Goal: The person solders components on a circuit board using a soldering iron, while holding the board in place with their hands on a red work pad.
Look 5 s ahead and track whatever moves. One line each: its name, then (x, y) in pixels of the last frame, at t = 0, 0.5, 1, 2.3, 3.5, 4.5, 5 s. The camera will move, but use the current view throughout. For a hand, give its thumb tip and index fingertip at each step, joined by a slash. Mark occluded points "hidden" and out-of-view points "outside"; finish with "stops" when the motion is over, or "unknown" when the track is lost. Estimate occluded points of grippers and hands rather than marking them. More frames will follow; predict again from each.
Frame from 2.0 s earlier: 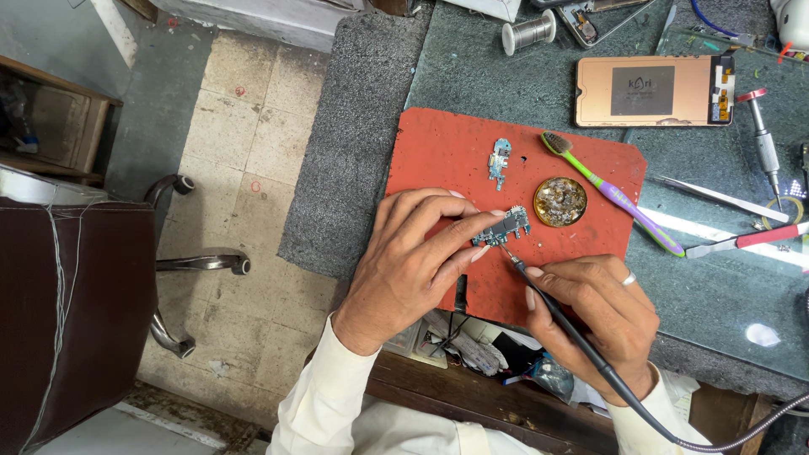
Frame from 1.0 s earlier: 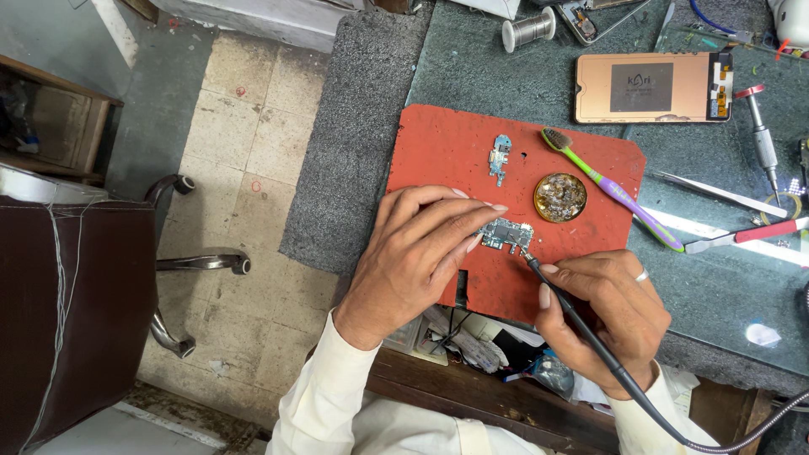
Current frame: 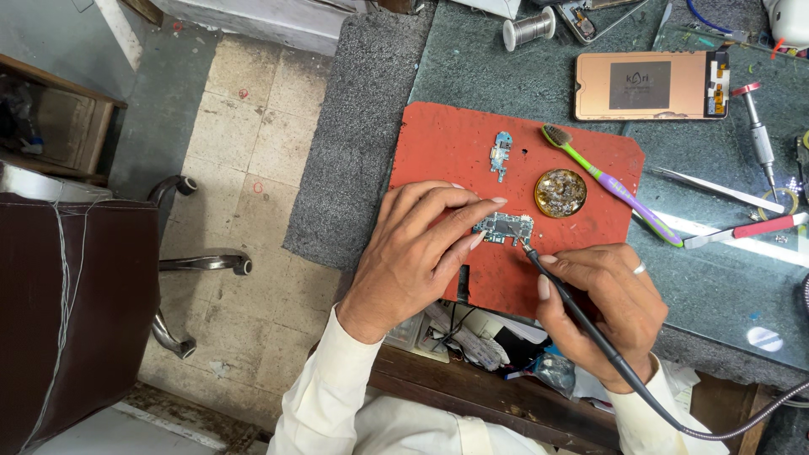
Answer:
larger blue circuit board with black chip: (507, 227) (491, 237) (496, 230) hidden (497, 229) stops
black corded soldering iron: (583, 322) (581, 306) stops
left hand: (477, 241)/(496, 202) (504, 266)/(489, 190) (494, 264)/(496, 187) unknown

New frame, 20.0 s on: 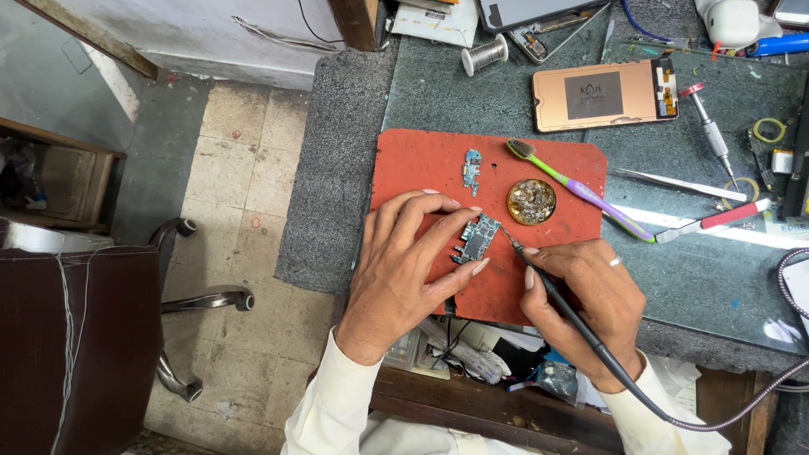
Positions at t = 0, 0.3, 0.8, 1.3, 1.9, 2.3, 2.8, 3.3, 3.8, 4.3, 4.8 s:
larger blue circuit board with black chip: (477, 240) (477, 240) (477, 243) (477, 240) (476, 242) (475, 242) (475, 243) (475, 245) (459, 249) (458, 238) (460, 238)
left hand: (480, 268)/(473, 212) (480, 269)/(474, 211) (480, 271)/(472, 214) (481, 272)/(470, 212) (480, 273)/(469, 214) (481, 275)/(467, 214) (482, 273)/(468, 212) (477, 271)/(469, 215) (456, 260)/(466, 220) (463, 258)/(467, 219) (462, 255)/(469, 221)
right hand: (534, 275)/(534, 258) (532, 273)/(534, 258) (533, 277)/(535, 259) (533, 275)/(535, 259) (531, 275)/(534, 258) (531, 274)/(532, 254) (533, 276)/(534, 256) (542, 275)/(545, 259) (537, 274)/(545, 258) (522, 280)/(542, 273) (517, 281)/(539, 281)

